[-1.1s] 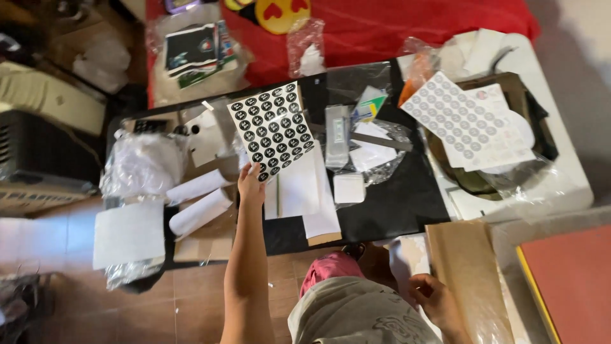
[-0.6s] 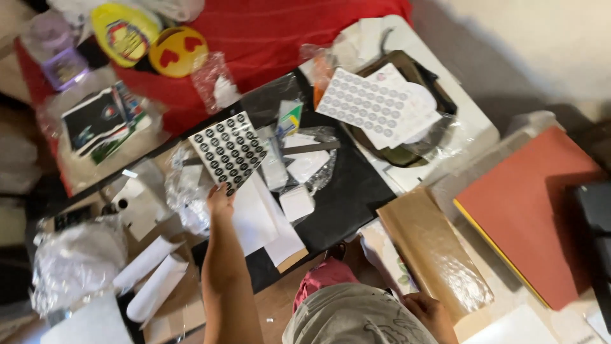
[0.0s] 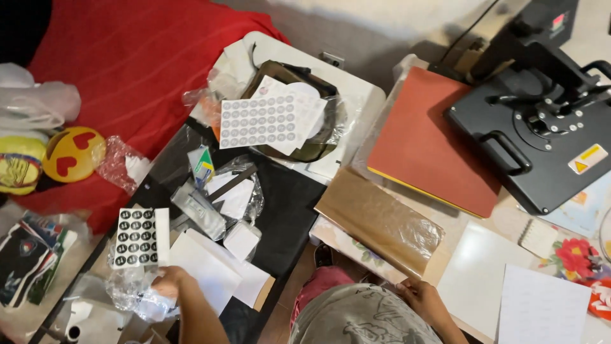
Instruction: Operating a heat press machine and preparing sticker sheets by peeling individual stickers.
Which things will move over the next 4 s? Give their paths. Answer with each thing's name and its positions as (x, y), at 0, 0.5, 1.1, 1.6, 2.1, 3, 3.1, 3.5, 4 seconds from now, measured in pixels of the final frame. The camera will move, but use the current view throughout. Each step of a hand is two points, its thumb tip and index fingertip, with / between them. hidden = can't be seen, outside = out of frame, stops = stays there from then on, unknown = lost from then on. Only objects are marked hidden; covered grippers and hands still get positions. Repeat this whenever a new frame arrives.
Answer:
white paper sheet with faint print: (542, 310) (542, 310) (542, 310) (543, 321) outside (485, 221) (473, 207) (423, 190) (417, 186)
left hand: (153, 272)/(159, 276) (327, 218)/(324, 207) (353, 222)/(353, 206) (408, 262)/(412, 254) (581, 340)/outside (485, 220)/(477, 189) (464, 209)/(456, 180) (402, 177)/(393, 152) (392, 179)/(382, 168)
right hand: (397, 285)/(398, 293) (453, 294)/(450, 309) (480, 313)/(474, 317) outside outside (518, 258)/(525, 246) (502, 252)/(510, 240) (446, 226)/(454, 216) (435, 217)/(442, 215)

